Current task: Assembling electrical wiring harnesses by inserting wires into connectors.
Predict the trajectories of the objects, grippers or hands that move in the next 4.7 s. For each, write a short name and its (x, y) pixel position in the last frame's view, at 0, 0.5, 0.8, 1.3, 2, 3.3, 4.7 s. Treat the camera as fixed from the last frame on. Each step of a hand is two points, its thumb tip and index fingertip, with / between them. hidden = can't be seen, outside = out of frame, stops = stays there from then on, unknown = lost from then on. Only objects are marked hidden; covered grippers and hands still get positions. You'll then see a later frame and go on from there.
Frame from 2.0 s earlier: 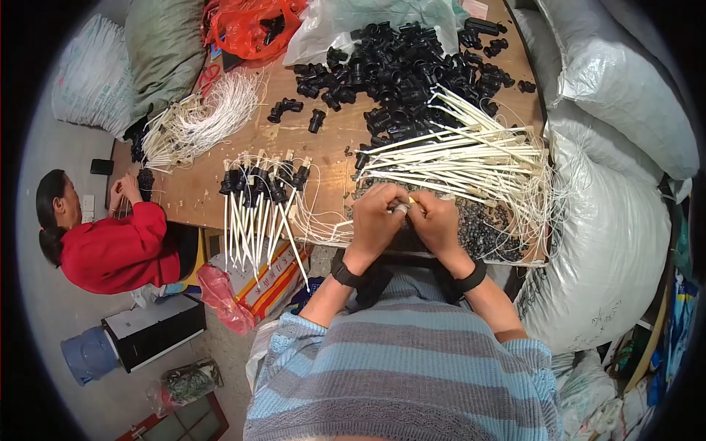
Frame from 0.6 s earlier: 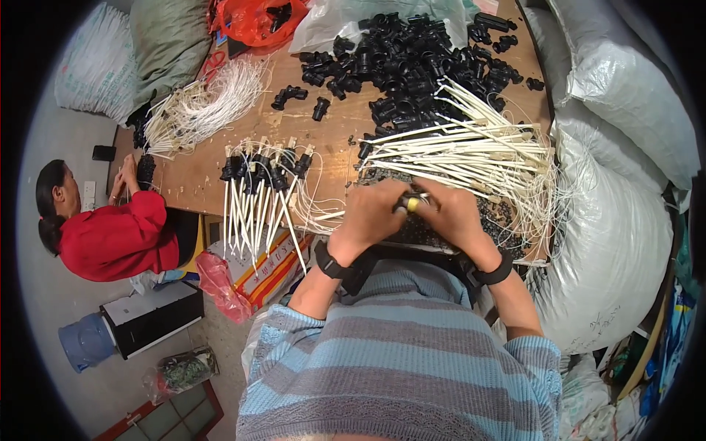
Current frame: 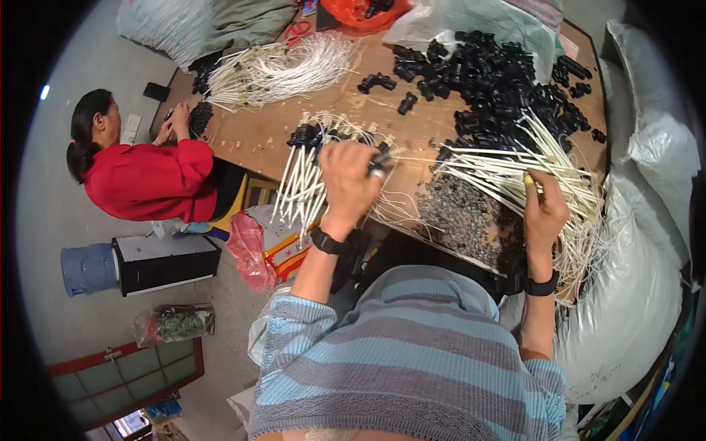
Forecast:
black connector with white sleeved wire: (377, 162) (291, 131) (300, 132) (291, 135) stops
black plastic connector: (443, 154) (443, 154) (443, 154) (443, 154) (436, 155) (471, 212) (454, 217)
white sleeved wire: hidden hidden hidden hidden (495, 189) (493, 210) (412, 220)
left hand: (376, 165)/(376, 155) (291, 136)/(292, 131) (295, 132)/(298, 122) (377, 165)/(393, 147) (422, 158)/(445, 149) (470, 217)/(481, 201) (446, 224)/(466, 203)
right hand: (525, 182)/(530, 169) (355, 186)/(372, 187) (351, 180)/(356, 190) (366, 215)/(376, 214) (527, 204)/(527, 199) (504, 216)/(508, 211) (464, 225)/(459, 215)

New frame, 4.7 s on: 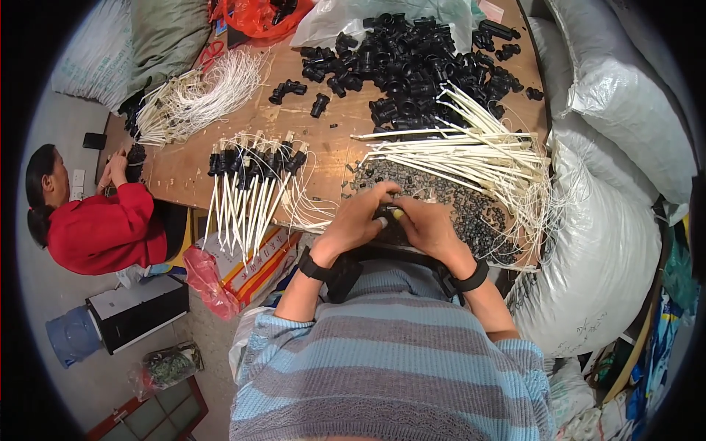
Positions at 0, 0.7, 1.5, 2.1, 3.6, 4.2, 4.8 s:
black plastic connector: (385, 211) (384, 220) (404, 216) (391, 205) (406, 218) (278, 162) hidden
white sleeved wire: (344, 223) (340, 229) (347, 221) (339, 211) (342, 209) (261, 204) hidden
black plastic connector: (319, 105) (319, 105) (319, 105) (319, 105) (319, 105) (319, 105) (330, 128)
left hand: (380, 219)/(395, 194) (381, 219)/(389, 211) (400, 210)/(418, 204) (383, 199)/(391, 192) (397, 225)/(410, 209) (283, 163)/(272, 140) (322, 135)/(335, 122)
right hand: (398, 216)/(392, 207) (394, 222)/(390, 213) (404, 204)/(402, 202) (401, 208)/(399, 204) (409, 223)/(413, 215) (391, 221)/(391, 206) (455, 184)/(458, 181)

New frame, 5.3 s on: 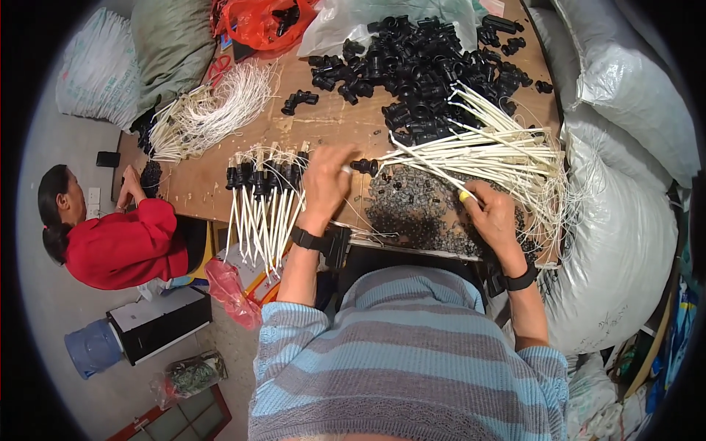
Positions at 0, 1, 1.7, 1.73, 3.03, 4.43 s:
black plastic connector: (365, 166) (369, 176) (386, 194) (393, 195) (403, 220) (409, 206)
white sleeved wire: (432, 169) (425, 191) (393, 175) (403, 179) (346, 236) (355, 213)
left hand: (340, 165)/(354, 145) (372, 180)/(375, 154) (386, 199)/(388, 192) (397, 201)/(399, 192) (395, 219)/(404, 212) (400, 204)/(406, 195)
right hand: (465, 194)/(464, 190) (468, 217)/(462, 207) (436, 222)/(437, 210) (423, 225)/(425, 211) (416, 224)/(413, 216) (422, 209)/(423, 212)

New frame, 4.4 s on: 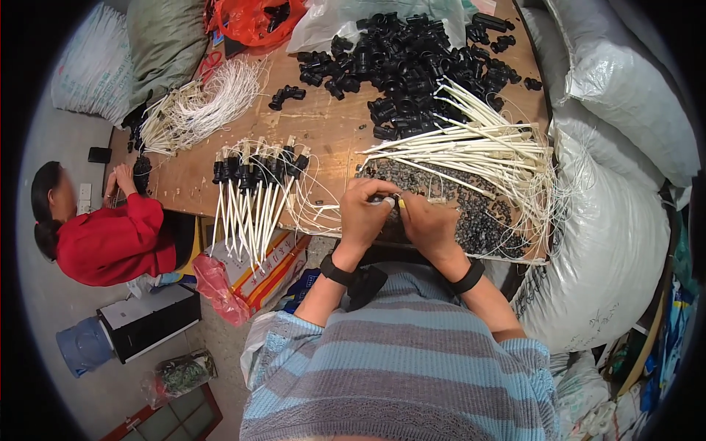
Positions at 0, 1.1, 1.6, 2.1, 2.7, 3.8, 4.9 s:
black plastic connector: (393, 200) (402, 214) (265, 177) (276, 169) hidden hidden hidden
white sleeved wire: (340, 207) (337, 222) (251, 219) (262, 210) hidden hidden hidden
black plastic connector: (385, 132) (385, 132) (385, 132) (385, 132) (372, 136) (363, 185) (380, 198)
white sleeved wire: (443, 176) (443, 176) (443, 176) (443, 176) (433, 176) (396, 196) (399, 184)
left hand: (385, 198)/(391, 189) (394, 221)/(403, 208) (269, 181)/(261, 168) (284, 176)/(267, 148) (361, 142)/(372, 127) (352, 190)/(374, 176) (375, 209)/(386, 187)
right hand: (407, 203)/(408, 206) (403, 224)/(414, 216) (410, 191)/(408, 172) (326, 201)/(325, 200) (467, 191)/(468, 184) (434, 211)/(428, 193) (412, 204)/(408, 197)

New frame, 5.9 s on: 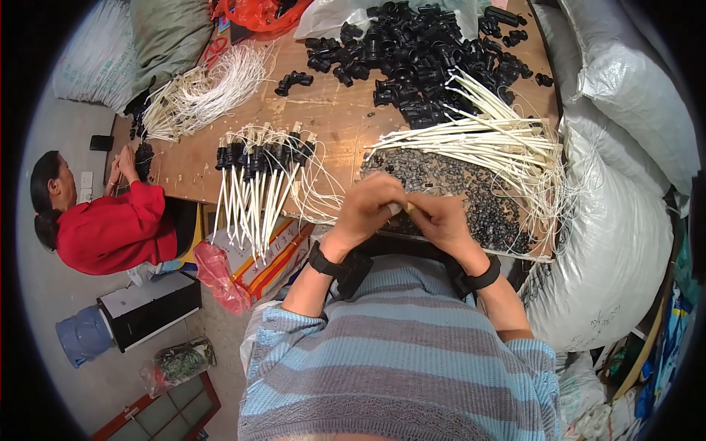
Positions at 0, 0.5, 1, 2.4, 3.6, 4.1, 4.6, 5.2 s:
white sleeved wire: (340, 223) (379, 217) (347, 213) (329, 231) hidden hidden hidden hidden
black plastic connector: hidden hidden hidden hidden (385, 101) (362, 150) (389, 176) (372, 165)
white sleeved wire: hidden hidden hidden hidden (450, 160) (422, 158) (412, 186) (385, 146)
white sleeved wire: hidden hidden hidden hidden hidden (421, 160) (430, 172) (430, 172)
left hand: (385, 198)/(396, 189) (358, 183)/(368, 158) (402, 190)/(411, 160) (402, 209)/(405, 196) (378, 116)/(385, 100) (363, 158)/(365, 137) (374, 166)/(393, 162) (383, 175)/(382, 162)
right hand: (411, 208)/(406, 198) (422, 196)/(420, 194) (412, 190)/(406, 192) (415, 208)/(412, 192) (499, 175)/(499, 169) (456, 185)/(458, 185) (443, 202)/(435, 174) (453, 198)/(452, 189)

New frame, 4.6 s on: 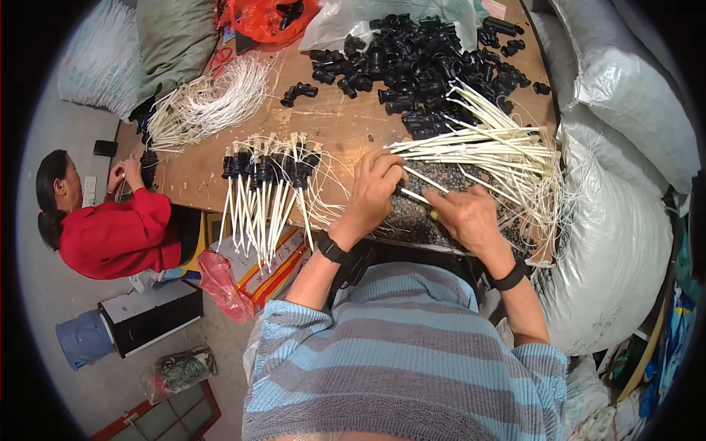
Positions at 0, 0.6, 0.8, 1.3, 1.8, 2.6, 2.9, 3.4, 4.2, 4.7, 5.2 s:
black plastic connector: (392, 186) (375, 176) (393, 181) (402, 195) (409, 204) (411, 212) (411, 218) (418, 217) (416, 211) (414, 206) (414, 205)
white sleeved wire: (414, 195) (387, 157) (406, 163) (418, 188) (351, 214) (349, 219) (361, 221) (384, 226) (388, 218) (356, 216) (350, 231)
left hand: (377, 177)/(395, 172) (385, 185)/(384, 172) (404, 188)/(402, 179) (386, 204)/(403, 185) (390, 210)/(410, 192) (403, 204)/(410, 197) (397, 206)/(405, 198) (355, 182)/(359, 164) (384, 192)/(393, 187) (410, 197)/(414, 182) (411, 215)/(423, 194)
right hand: (444, 211)/(436, 184) (454, 206)/(453, 197) (415, 209)/(415, 196) (424, 197)/(423, 197) (421, 208)/(420, 203) (423, 213)/(417, 199) (421, 217)/(419, 211) (430, 209)/(429, 207) (428, 201)/(428, 200) (422, 199)/(419, 196) (424, 205)/(424, 205)

